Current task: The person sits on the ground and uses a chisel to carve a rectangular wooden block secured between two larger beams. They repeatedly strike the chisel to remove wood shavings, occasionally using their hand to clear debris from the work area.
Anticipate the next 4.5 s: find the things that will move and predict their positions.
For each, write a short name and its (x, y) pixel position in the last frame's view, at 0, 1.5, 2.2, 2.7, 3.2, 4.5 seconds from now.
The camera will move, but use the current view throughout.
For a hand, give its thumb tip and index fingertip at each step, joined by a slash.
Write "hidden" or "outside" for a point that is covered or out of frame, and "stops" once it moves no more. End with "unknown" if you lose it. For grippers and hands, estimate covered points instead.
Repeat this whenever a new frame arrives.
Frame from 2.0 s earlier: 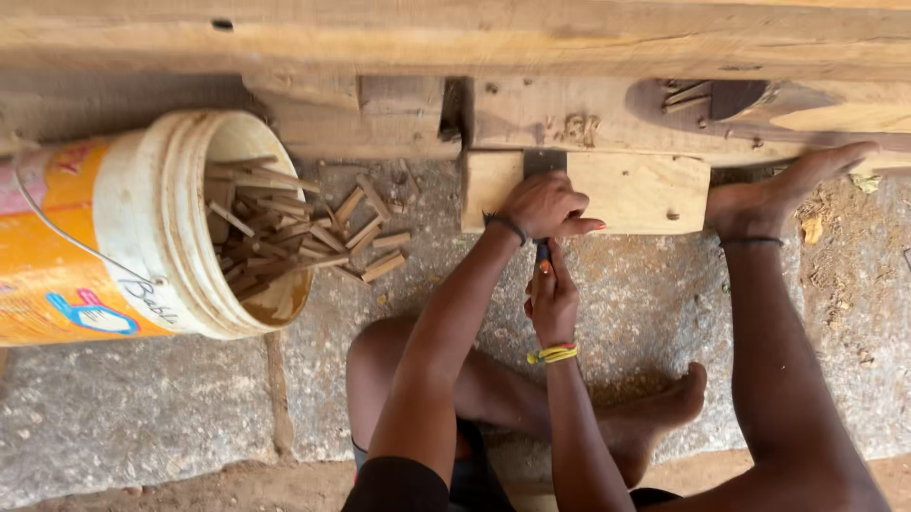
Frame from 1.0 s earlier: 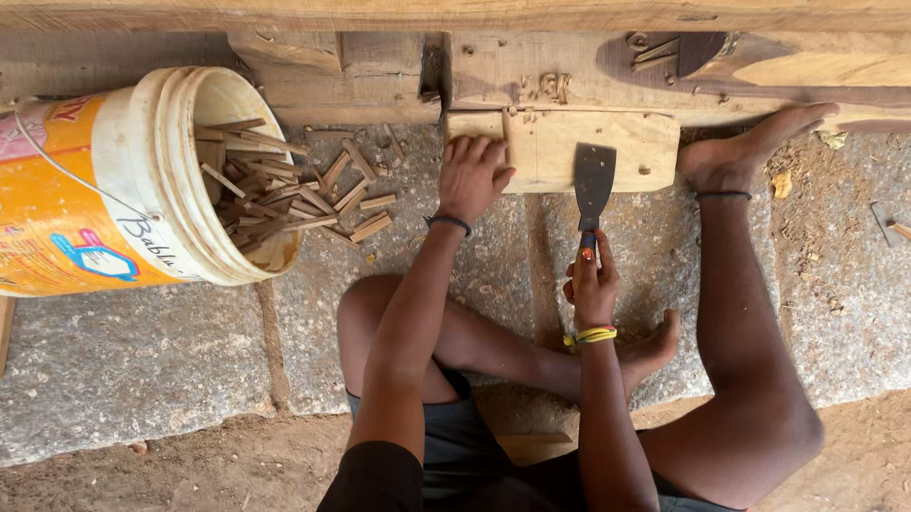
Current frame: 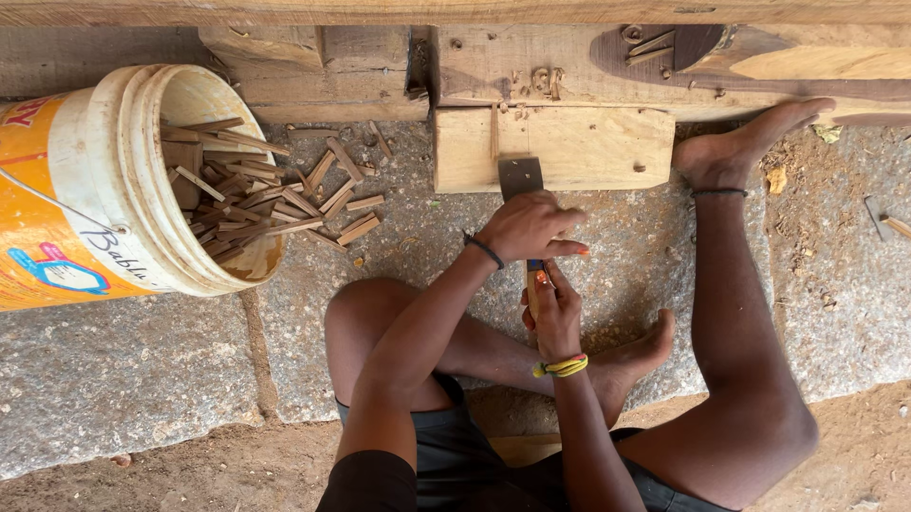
wide-bladed chisel: (530, 235) (519, 192) (593, 204) (538, 235) (534, 234) (527, 224)
left hand: (581, 249)/(577, 216) (570, 197)/(534, 195) (596, 226)/(585, 216) (583, 237)/(567, 233) (579, 232)/(549, 235) (576, 217)/(549, 215)
right hand: (543, 280)/(539, 256) (525, 233)/(525, 210) (589, 242)/(585, 224) (551, 282)/(550, 255) (549, 278)/(548, 253) (533, 267)/(538, 240)

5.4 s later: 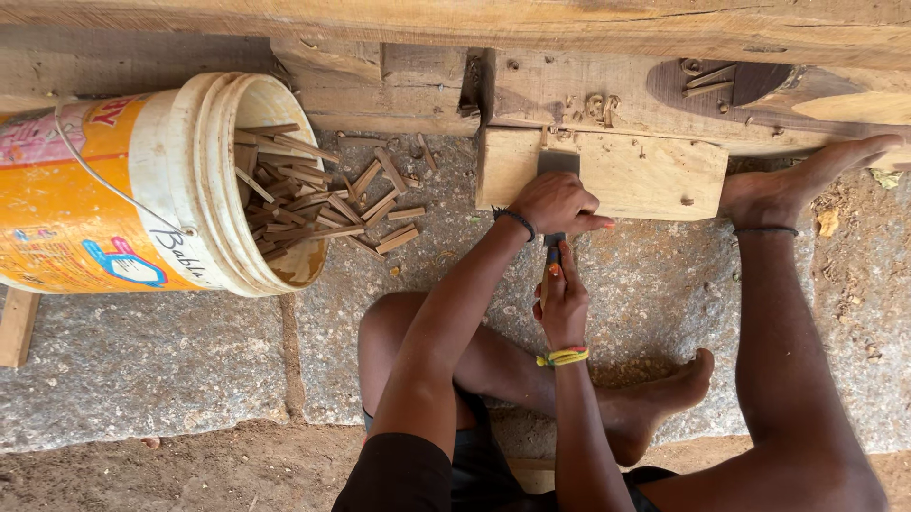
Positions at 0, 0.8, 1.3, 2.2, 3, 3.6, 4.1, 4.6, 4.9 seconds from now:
wide-bladed chisel: (555, 225) (563, 211) (589, 252) (583, 262) (556, 259) (562, 253) (552, 257) (550, 249) (554, 232)
left hand: (610, 227)/(570, 222) (564, 203)/(558, 169) (538, 194)/(531, 159) (605, 248)/(609, 195) (606, 262)/(578, 251) (608, 240)/(581, 244) (601, 252)/(580, 248) (599, 248)/(575, 245) (604, 233)/(574, 230)
right hand: (555, 266)/(560, 241) (566, 251)/(567, 227) (587, 287)/(594, 263) (586, 307)/(593, 280) (564, 303)/(568, 278) (577, 295)/(576, 271) (555, 300)/(561, 274) (551, 292)/(558, 266) (554, 275)/(559, 251)

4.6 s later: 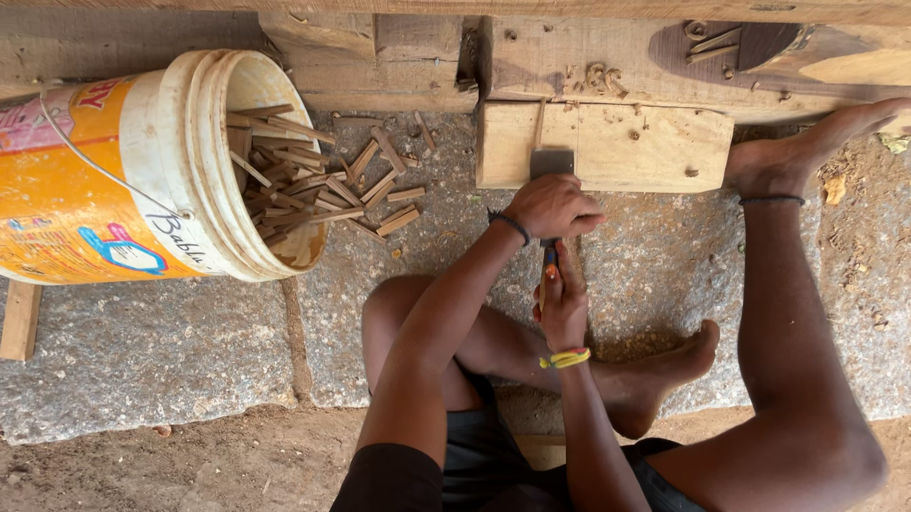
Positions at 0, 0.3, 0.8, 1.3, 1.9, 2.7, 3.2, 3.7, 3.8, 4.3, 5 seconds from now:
wide-bladed chisel: (551, 226) (554, 209) (550, 191) (558, 191) (571, 237) (555, 230) (554, 218) (551, 188) (552, 185) (566, 186) (597, 237)
left hand: (601, 223)/(577, 221) (606, 208)/(575, 206) (610, 179)/(577, 176) (612, 185)/(588, 182) (627, 236)/(597, 235) (612, 223)/(587, 219) (611, 214)/(587, 210) (611, 184)/(574, 183) (610, 182)/(576, 180) (557, 175)/(546, 147) (536, 172)/(521, 144)
right hand: (552, 270)/(559, 244) (555, 253)/(560, 228) (554, 223)/(559, 194) (565, 229)/(564, 205) (581, 281)/(580, 255) (561, 275)/(566, 248) (556, 262)/(564, 235) (555, 227)/(558, 203) (553, 225)/(556, 203) (576, 228)/(573, 199) (599, 274)/(603, 249)

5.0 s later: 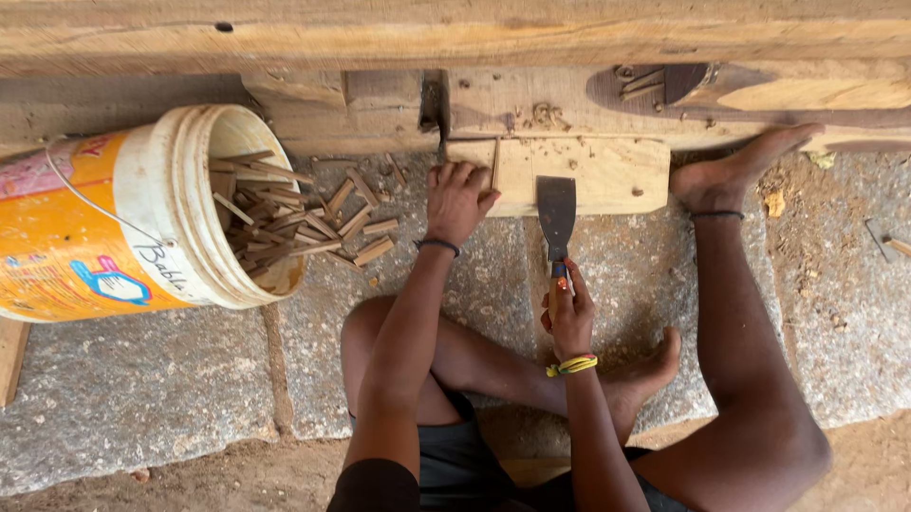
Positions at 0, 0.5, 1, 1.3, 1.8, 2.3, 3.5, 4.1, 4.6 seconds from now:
wide-bladed chisel: (558, 249) (542, 252) (516, 249) (517, 245) (515, 222) (515, 195) (549, 228) (550, 220) (552, 231)
thin wooden peg: (495, 164) (494, 150) (494, 150) (494, 150) (494, 150) hidden (534, 146) hidden hidden
left hand: (499, 195)/(484, 172) (528, 207)/(511, 162) (565, 247)/(552, 228) (566, 243)/(536, 242) (566, 215)/(537, 215) (565, 191)/(539, 184) (547, 145)/(533, 143) (626, 93)/(611, 57) (308, 175)/(293, 169)
right hand: (563, 281)/(566, 259) (551, 288)/(553, 264) (529, 287)/(527, 266) (530, 281)/(526, 260) (524, 258)/(524, 237) (518, 231)/(522, 211) (562, 271)/(563, 241) stops

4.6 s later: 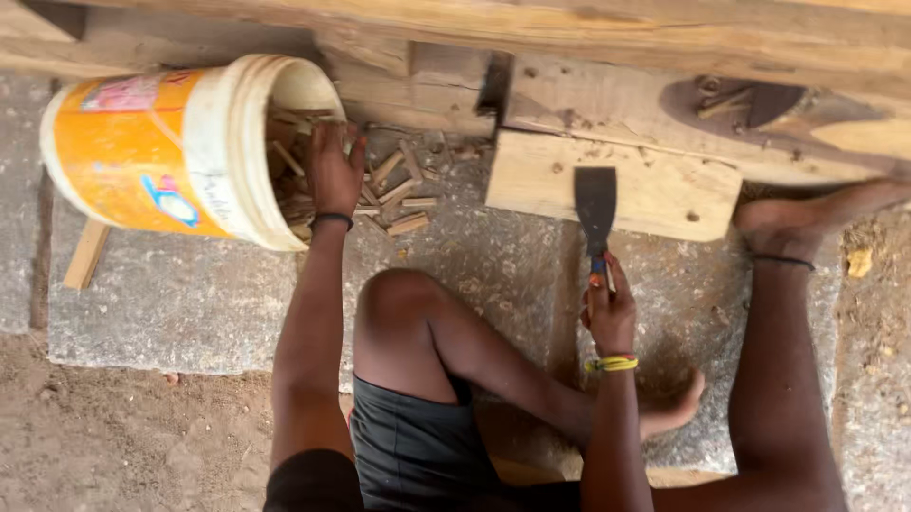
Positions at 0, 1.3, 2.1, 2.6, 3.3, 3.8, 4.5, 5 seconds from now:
wide-bladed chisel: (596, 242) (595, 243) (594, 246) (595, 248) (595, 249) (575, 242) (555, 237) (551, 235)
short wooden peg: hidden hidden (521, 171) (546, 142) (547, 142) (544, 135) stops
left hand: (366, 140)/(354, 133) (418, 203)/(415, 190) (526, 185)/(512, 184) (552, 141)/(530, 152) (541, 164)/(525, 140) (585, 192)/(575, 145) (603, 246)/(582, 236) (601, 243)/(577, 234)
right hand: (595, 280)/(606, 255) (594, 279)/(606, 253) (593, 283)/(606, 257) (594, 282)/(606, 259) (593, 285)/(607, 263) (574, 279)/(585, 258) (556, 274)/(563, 256) (554, 273)/(561, 253)

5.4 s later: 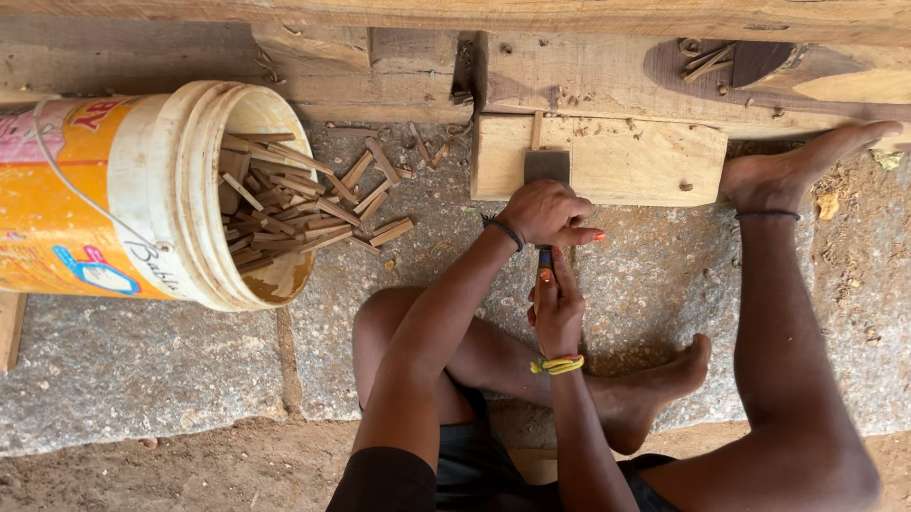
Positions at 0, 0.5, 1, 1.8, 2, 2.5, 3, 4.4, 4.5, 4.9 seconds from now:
wide-bladed chisel: (545, 230) (543, 216) (540, 204) (616, 240) (611, 239) (599, 235) (565, 239) (544, 231) (541, 226) (544, 194)
left hand: (597, 238)/(567, 225) (597, 226)/(565, 210) (592, 205)/(571, 185) (533, 172)/(522, 136) (528, 166)/(515, 138) (520, 157)/(500, 135) (598, 220)/(599, 173) (598, 232)/(565, 229) (595, 229)/(565, 223) (602, 194)/(571, 185)
right hand: (547, 274)/(554, 250) (543, 257)/(549, 233) (541, 240)/(542, 215) (614, 275)/(620, 251) (610, 274)/(616, 251) (598, 273)/(606, 246) (570, 277)/(574, 251) (548, 272)/(550, 247) (545, 266)/(548, 241) (546, 235)/(548, 212)

